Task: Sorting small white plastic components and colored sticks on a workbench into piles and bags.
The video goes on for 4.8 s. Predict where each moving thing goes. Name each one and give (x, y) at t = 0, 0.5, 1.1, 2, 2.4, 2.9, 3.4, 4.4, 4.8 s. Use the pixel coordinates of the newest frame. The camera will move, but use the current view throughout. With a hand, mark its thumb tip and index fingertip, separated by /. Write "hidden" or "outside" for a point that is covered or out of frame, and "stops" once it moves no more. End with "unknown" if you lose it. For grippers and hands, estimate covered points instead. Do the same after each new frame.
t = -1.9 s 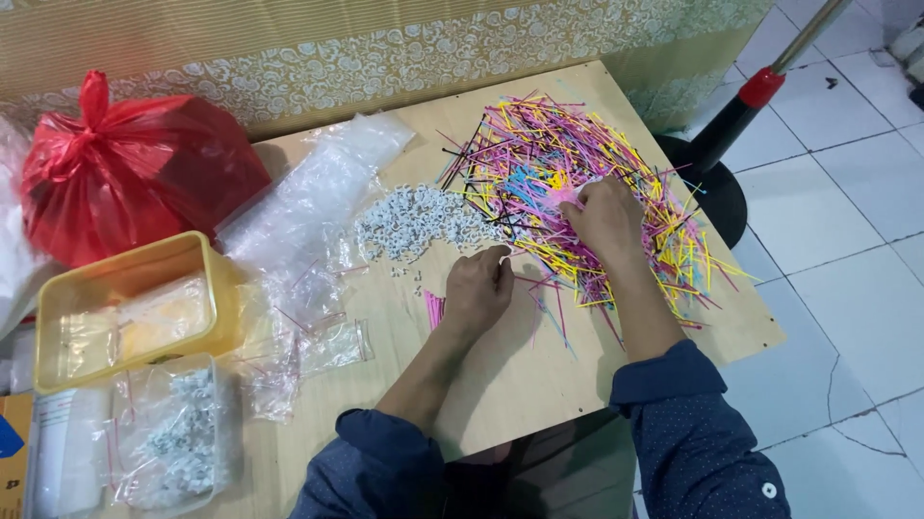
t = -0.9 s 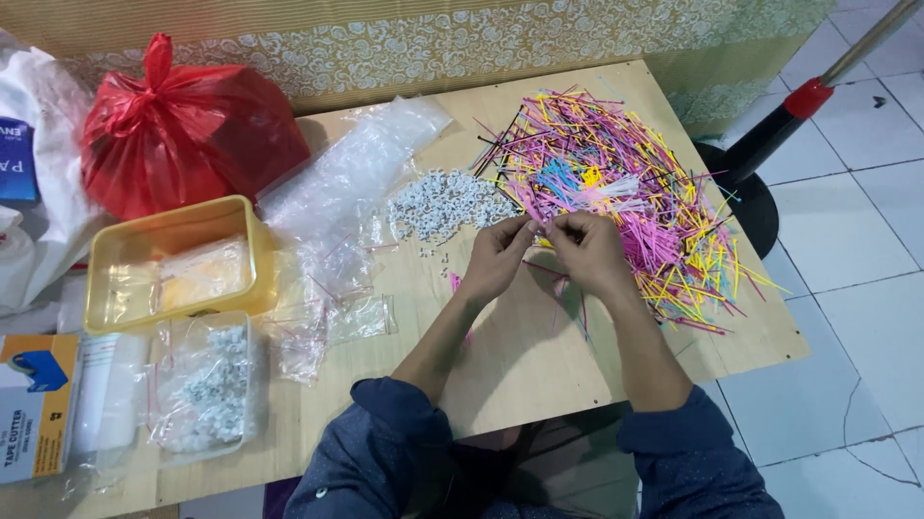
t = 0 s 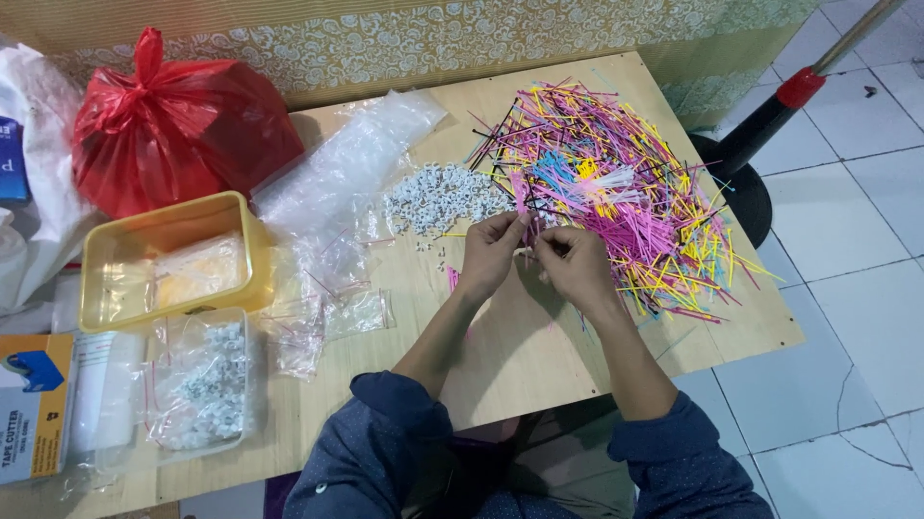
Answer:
bundle of pink sticks: (523, 209) (530, 223) (520, 241) (460, 276) (464, 295) (476, 263) (496, 250) stops
left hand: (525, 213)/(537, 216) (538, 226)/(548, 230) (531, 237)/(539, 246) (467, 265)/(484, 262) (463, 318)/(459, 304) (484, 313)/(472, 293) (558, 236)/(557, 220) (557, 222)/(558, 206) (557, 222)/(561, 206)
right hand: (536, 244)/(529, 249) (539, 220)/(538, 221) (529, 184)/(510, 206) (483, 284)/(471, 302) (486, 295)/(493, 308) (494, 300)/(489, 286) (596, 220)/(604, 208) (571, 204)/(579, 192) (583, 177)/(582, 181)

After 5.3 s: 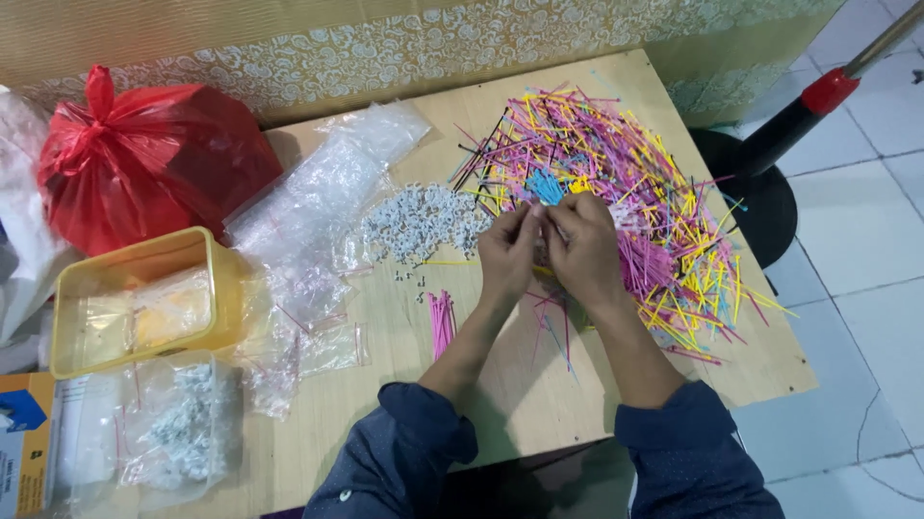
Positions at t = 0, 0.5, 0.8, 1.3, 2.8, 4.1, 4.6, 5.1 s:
small bunch of pink sticks: (530, 203) (495, 188) (534, 251) (463, 275) hidden hidden hidden hidden
small bunch of pink sticks: hidden hidden hidden hidden hidden hidden (441, 212) (464, 230)
left hand: (539, 209)/(541, 207) (505, 190)/(516, 189) (537, 243)/(541, 250) (470, 282)/(476, 285) (480, 257)/(484, 237) (482, 258)/(488, 242) (441, 220)/(444, 201) (465, 225)/(465, 222)
right hand: (540, 218)/(542, 217) (558, 210)/(556, 206) (536, 222)/(528, 242) (471, 312)/(471, 317) (536, 226)/(554, 214) (547, 199)/(551, 201) (479, 231)/(483, 231) (481, 239)/(473, 235)

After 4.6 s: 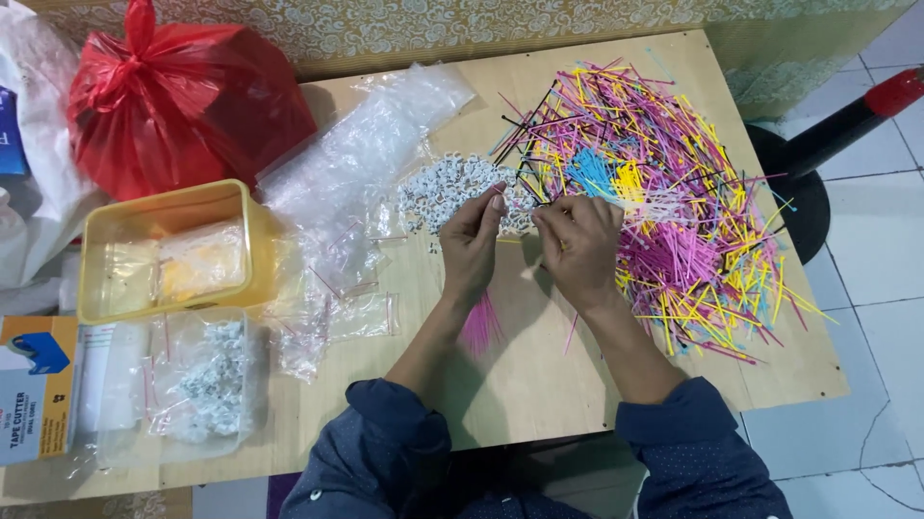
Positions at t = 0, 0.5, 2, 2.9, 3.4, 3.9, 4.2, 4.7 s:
small bunch of pink sticks: (498, 190) (518, 211) (485, 200) (463, 194) (455, 199) (468, 206) (462, 258) hidden
left hand: (498, 199)/(502, 178) (522, 206)/(521, 203) (483, 178)/(492, 177) (460, 177)/(472, 179) (450, 182)/(462, 180) (470, 219)/(473, 222) (457, 277)/(457, 285) (452, 277)/(454, 278)
right hand: (533, 214)/(536, 214) (532, 222)/(525, 217) (544, 211)/(539, 205) (501, 239)/(489, 223) (491, 252)/(486, 249) (606, 191)/(616, 188) (520, 248)/(528, 238) (506, 256)/(503, 240)

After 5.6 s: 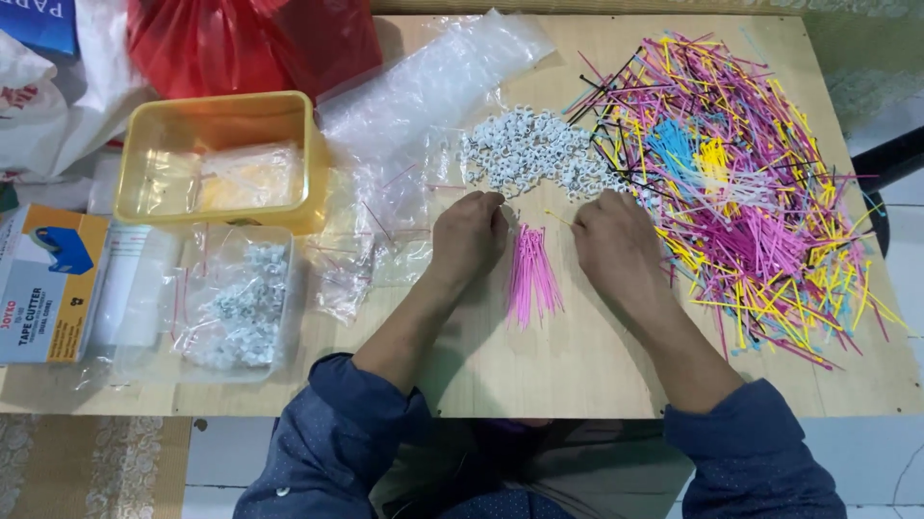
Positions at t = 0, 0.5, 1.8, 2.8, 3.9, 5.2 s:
left hand: (493, 215)/(502, 204) (504, 225)/(509, 213) (493, 207)/(499, 203) (488, 209)/(493, 198) (407, 193)/(404, 174) (420, 111)/(421, 108)
right hand: (576, 231)/(583, 229) (587, 287)/(565, 237) (524, 191)/(523, 181) (541, 187)/(540, 173) (529, 214)/(546, 222) (543, 212)/(548, 218)

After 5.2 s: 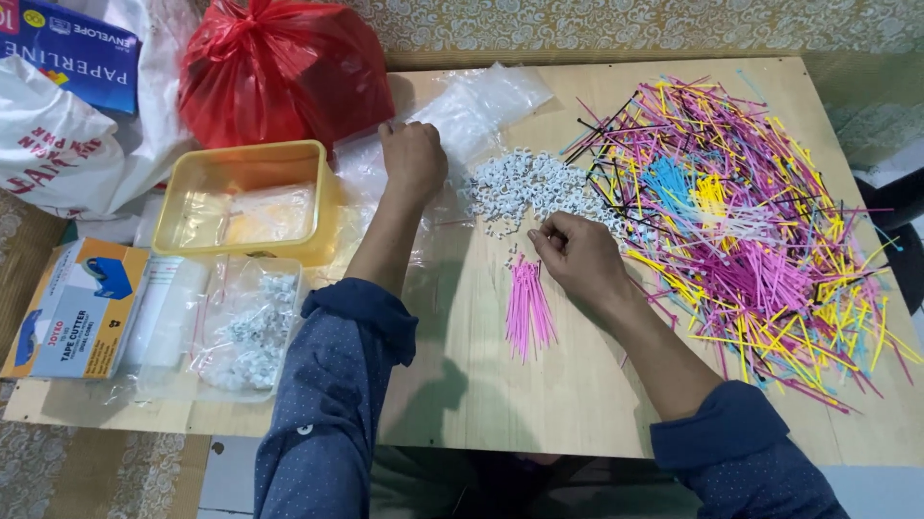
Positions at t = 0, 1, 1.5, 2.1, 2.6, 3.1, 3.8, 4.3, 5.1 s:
bundle of pink sticks: (527, 304) (527, 304) (527, 304) (527, 304) (527, 304) (522, 294) (542, 277) (552, 283) (548, 286)
small clear plastic bag: (387, 150) (505, 185) (521, 191) (525, 188) (518, 188) stops
left hand: (426, 150)/(427, 147) (470, 156)/(491, 153) (520, 248)/(524, 233) (511, 237)/(516, 236) (508, 225)/(508, 225) (512, 228)/(512, 230) (517, 232)/(523, 225) (532, 243)/(540, 239) (542, 256)/(550, 249)
right hand: (534, 240)/(541, 246) (528, 223)/(525, 216) (545, 215)/(540, 218) (546, 213)/(549, 226) (541, 233)/(549, 193) (492, 307)/(538, 297) (552, 291)/(557, 297) (568, 291)/(571, 296) (557, 272)/(552, 273)

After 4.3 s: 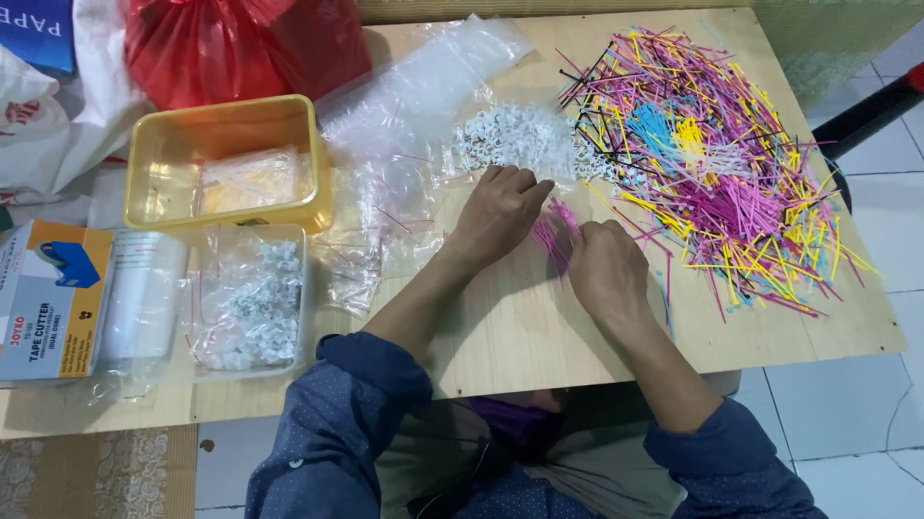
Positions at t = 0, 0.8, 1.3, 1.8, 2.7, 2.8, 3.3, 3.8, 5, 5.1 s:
bundle of pink sticks: (556, 235) (550, 239) (556, 228) (548, 227) (563, 229) (557, 222) (562, 211) (557, 209) (547, 196) (548, 199)
left hand: (542, 193)/(549, 189) (558, 203)/(564, 197) (549, 173)/(557, 165) (551, 183)/(558, 175) (554, 190)/(562, 186) (558, 192)/(565, 185) (547, 187)/(556, 176) (542, 185)/(551, 175) stops
right hand: (583, 237)/(582, 243) (567, 221)/(560, 223) (572, 257)/(593, 236) (563, 255)/(562, 248) (586, 229)/(587, 226) (575, 213)/(576, 210) (555, 252)/(553, 248) (565, 245)/(570, 244) (557, 205)/(563, 206) (557, 197)/(559, 192)

